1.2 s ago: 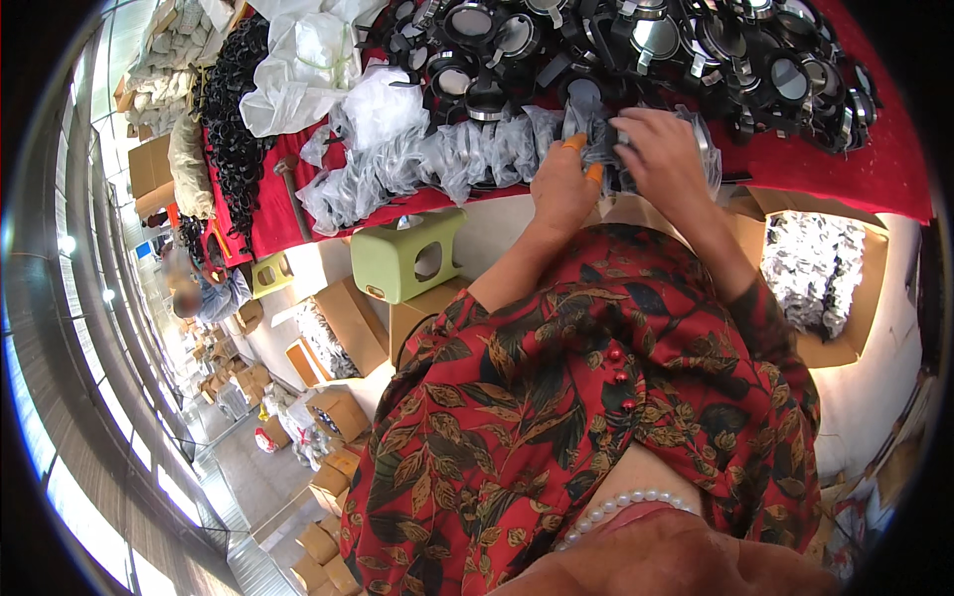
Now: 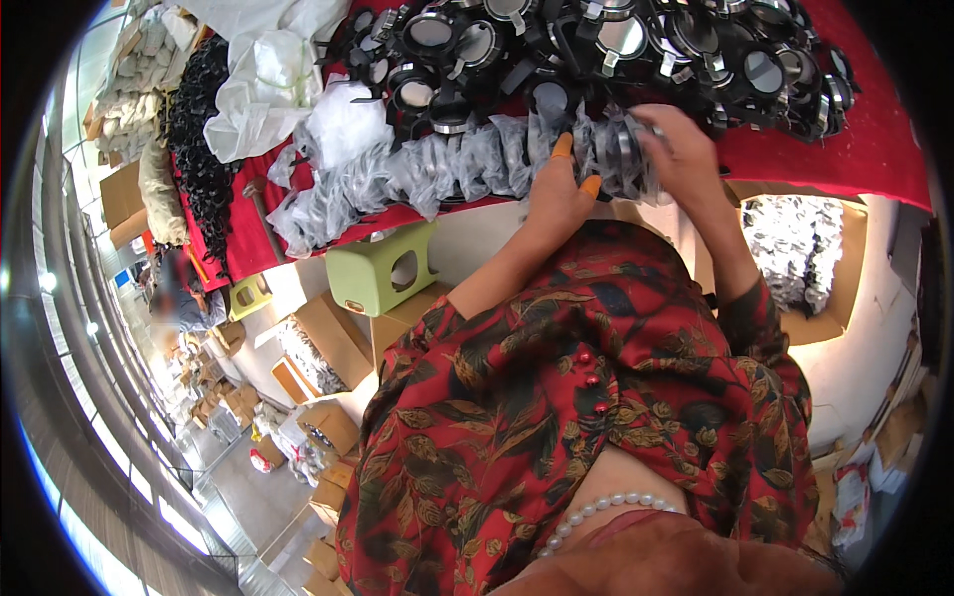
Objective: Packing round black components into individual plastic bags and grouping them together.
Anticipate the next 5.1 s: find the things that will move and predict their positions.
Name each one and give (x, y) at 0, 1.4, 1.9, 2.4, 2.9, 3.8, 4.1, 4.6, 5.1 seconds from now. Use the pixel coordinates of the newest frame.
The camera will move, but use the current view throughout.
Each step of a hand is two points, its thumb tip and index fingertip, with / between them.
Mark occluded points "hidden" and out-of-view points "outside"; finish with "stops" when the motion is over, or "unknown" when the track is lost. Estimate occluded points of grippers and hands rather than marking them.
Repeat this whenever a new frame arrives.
stack of plastic-bagged round black components: (619, 156) (621, 154) (613, 146) (610, 148) (611, 147) (614, 162) (606, 166) (596, 167) (596, 168)
left hand: (594, 179)/(563, 137) (606, 194)/(572, 144) (612, 195)/(566, 144) (583, 185)/(537, 140) (590, 184)/(545, 142) (593, 199)/(575, 162) (592, 203)/(576, 163) (515, 175)/(502, 157) (515, 170)/(496, 150)
right hand: (642, 136)/(638, 110) (664, 151)/(631, 138) (595, 136)/(626, 108) (598, 136)/(623, 104) (603, 136)/(623, 103) (531, 148)/(500, 138) (534, 151)/(505, 138) (537, 153)/(513, 135) (546, 155)/(523, 139)

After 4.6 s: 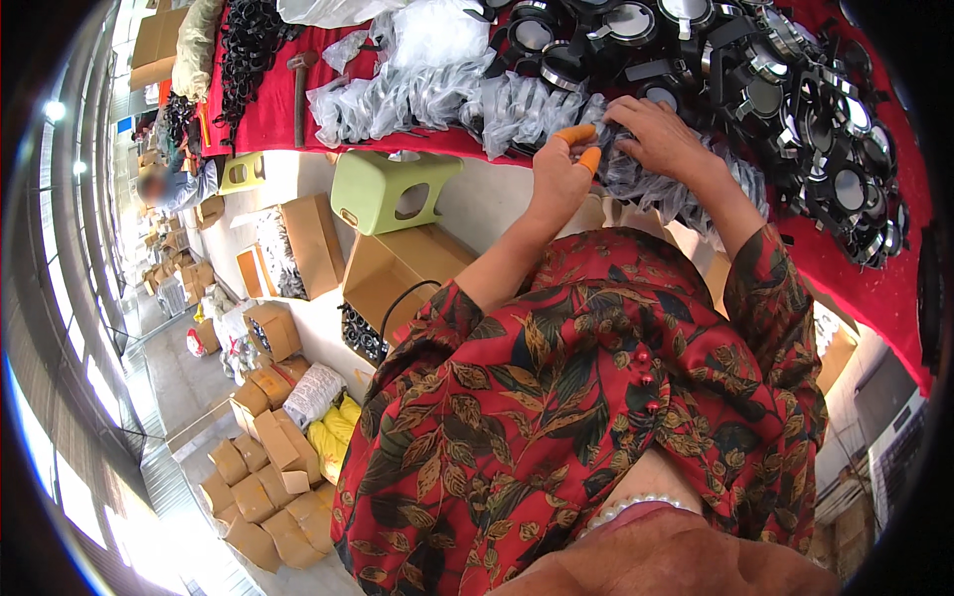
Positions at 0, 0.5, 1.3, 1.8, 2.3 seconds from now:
stack of plastic-bagged round black components: (674, 185) (672, 186) (686, 179) (686, 181) (686, 206)
left hand: (598, 155)/(590, 133) (599, 151)/(586, 125) (621, 163)/(610, 130) (642, 193)/(629, 123) (646, 211)/(658, 154)
right hand: (623, 146)/(609, 119) (631, 152)/(617, 127) (743, 194)/(764, 165) (720, 224)/(749, 209) (701, 250)/(739, 233)

